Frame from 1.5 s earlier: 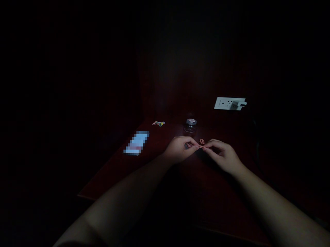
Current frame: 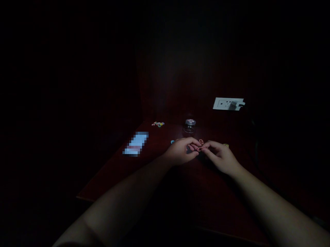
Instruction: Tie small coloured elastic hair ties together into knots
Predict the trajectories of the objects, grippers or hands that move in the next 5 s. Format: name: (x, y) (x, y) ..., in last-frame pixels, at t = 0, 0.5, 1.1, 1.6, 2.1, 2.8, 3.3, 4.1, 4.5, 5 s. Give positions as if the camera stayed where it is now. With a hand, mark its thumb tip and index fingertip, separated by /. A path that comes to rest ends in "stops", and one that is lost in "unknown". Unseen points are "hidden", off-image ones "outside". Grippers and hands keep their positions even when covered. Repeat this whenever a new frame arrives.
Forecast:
left hand: (199, 153)/(201, 147) (200, 150)/(200, 147) (198, 149)/(199, 147) stops

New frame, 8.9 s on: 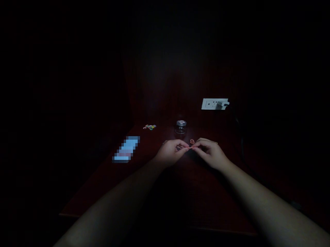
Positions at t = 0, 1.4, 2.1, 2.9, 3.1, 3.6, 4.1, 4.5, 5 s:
orange-pink elastic hair tie: (191, 148) (186, 165) (186, 165) (188, 166) (186, 165) (186, 148) (193, 142) stops
left hand: (188, 150)/(189, 148) (184, 166)/(183, 166) (183, 166)/(182, 165) (184, 169)/(184, 169) (184, 167)/(183, 168) (185, 148)/(185, 149) (192, 139)/(192, 139) (193, 142)/(192, 141) (189, 138)/(193, 137)
right hand: (192, 148)/(191, 150) (188, 165)/(188, 167) (190, 166)/(191, 167) (190, 166)/(191, 166) (190, 166)/(191, 166) (191, 157)/(193, 157) (195, 167)/(194, 166) (193, 166)/(193, 165) (192, 166)/(193, 164)

